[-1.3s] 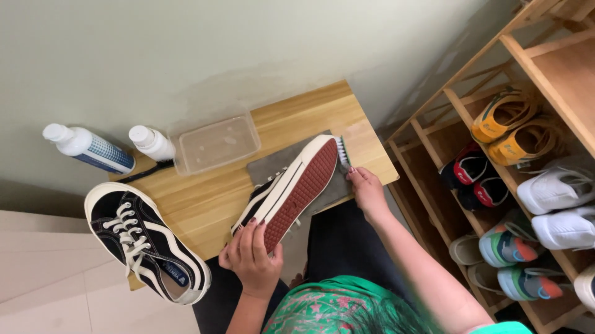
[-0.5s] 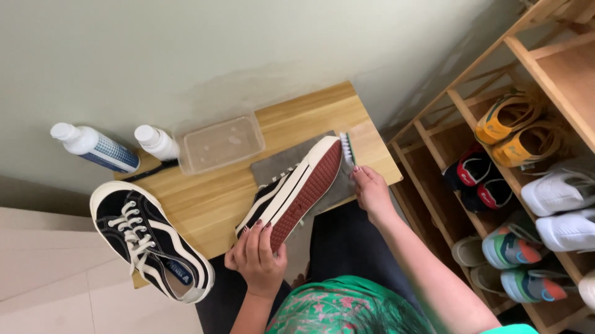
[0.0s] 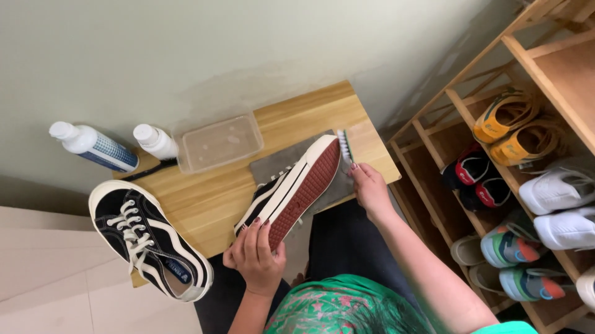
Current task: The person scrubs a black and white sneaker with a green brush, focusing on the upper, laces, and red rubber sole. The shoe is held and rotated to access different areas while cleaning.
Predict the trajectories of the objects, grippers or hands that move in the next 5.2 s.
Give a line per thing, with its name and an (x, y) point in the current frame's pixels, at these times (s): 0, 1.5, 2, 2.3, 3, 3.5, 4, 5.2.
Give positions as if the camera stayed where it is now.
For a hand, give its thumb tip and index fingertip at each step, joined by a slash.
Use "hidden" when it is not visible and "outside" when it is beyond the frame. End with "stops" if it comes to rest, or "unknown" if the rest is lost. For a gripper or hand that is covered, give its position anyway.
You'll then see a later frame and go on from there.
green scrub brush: (346, 150) (344, 165) (328, 169) (326, 167) (341, 149) (253, 136) (240, 145) (264, 121)
left hand: (270, 235)/(267, 225) (268, 233)/(265, 222) (268, 233)/(258, 213) stops
right hand: (354, 165)/(351, 177) (349, 182)/(346, 195) (345, 183)/(340, 184) (345, 176)/(338, 168) (356, 160)/(352, 151) (281, 126)/(276, 129) (267, 129)/(260, 135) (289, 116)/(293, 114)

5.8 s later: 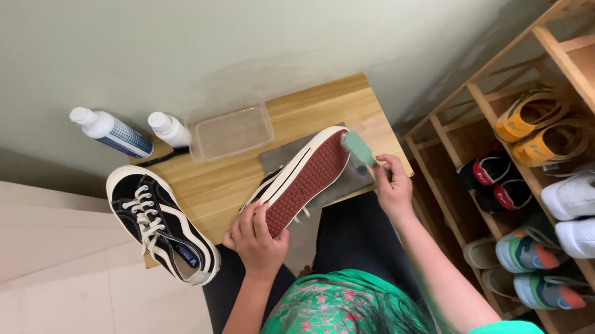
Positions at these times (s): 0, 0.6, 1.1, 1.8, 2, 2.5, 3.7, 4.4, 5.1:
green scrub brush: (360, 151) (356, 157) (338, 146) (338, 145) (341, 146) (336, 142) (339, 141) (336, 145) (336, 147)
left hand: (274, 224)/(266, 206) (295, 212)/(275, 188) (289, 213)/(284, 191) (285, 211)/(286, 195) stops
right hand: (376, 166)/(379, 161) (360, 183)/(359, 164) (340, 174)/(343, 153) (341, 169)/(338, 155) (344, 171)/(341, 158) (340, 166)/(337, 154) (342, 164)/(339, 154) (339, 172)/(338, 159) (338, 173)/(336, 163)

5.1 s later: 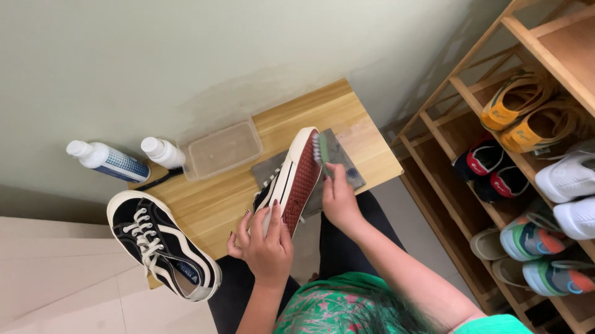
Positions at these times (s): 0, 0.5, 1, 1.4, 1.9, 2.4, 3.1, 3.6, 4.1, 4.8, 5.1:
right hand: (327, 178)/(324, 168) (329, 177)/(328, 171) (324, 176)/(322, 169) (328, 173)/(326, 168) (334, 174)/(332, 167) (330, 179)/(329, 167) (326, 182)/(325, 175) (325, 182)/(322, 176) (333, 182)/(331, 177) (324, 190)/(321, 179) (331, 192)/(328, 180)

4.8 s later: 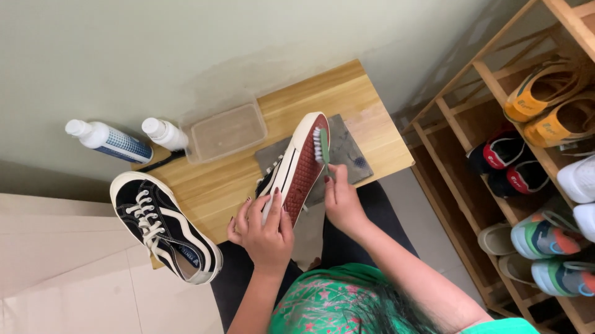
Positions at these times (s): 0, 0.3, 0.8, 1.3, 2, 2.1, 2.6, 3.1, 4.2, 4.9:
right hand: (327, 180)/(325, 168) (335, 182)/(332, 169) (328, 182)/(327, 169) (334, 182)/(332, 172) (336, 179)/(335, 175) (335, 179)/(335, 175) (336, 177)/(335, 173) (338, 177)/(336, 177) (338, 171)/(336, 171) (331, 177)/(330, 170)

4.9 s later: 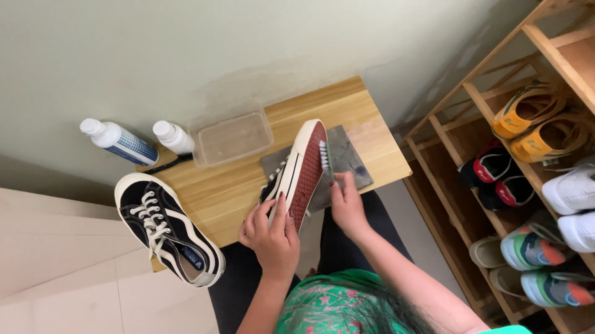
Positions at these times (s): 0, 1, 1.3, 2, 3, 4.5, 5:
green scrub brush: (327, 160) (324, 161) (318, 157) (312, 158) (316, 152) (321, 158) (311, 155)
right hand: (333, 184)/(332, 178) (332, 183)/(331, 179) (327, 181)/(324, 178) (320, 184)/(319, 180) (324, 176)/(320, 172) (329, 181)/(326, 171) (320, 182)/(318, 174)

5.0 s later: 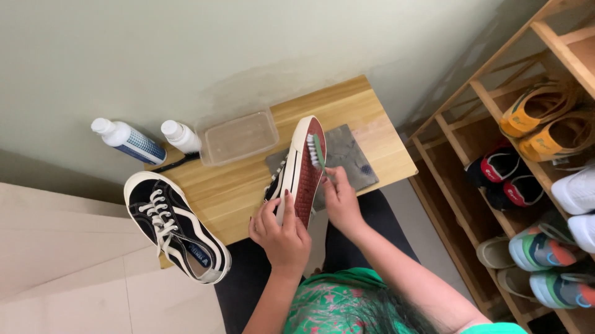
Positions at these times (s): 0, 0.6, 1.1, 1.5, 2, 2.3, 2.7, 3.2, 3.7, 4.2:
green scrub brush: (316, 154) (316, 154) (310, 156) (320, 152) (328, 161) (325, 156) (325, 157) (317, 156) (314, 156) (309, 157)
left hand: (291, 217)/(290, 195) (289, 217)/(287, 195) (290, 216)/(287, 195) (297, 216)/(292, 194) (301, 207)/(296, 185) (296, 208)/(293, 184) (297, 209)/(294, 184) (290, 208)/(288, 183) (295, 209)/(293, 183) (295, 209)/(291, 183)

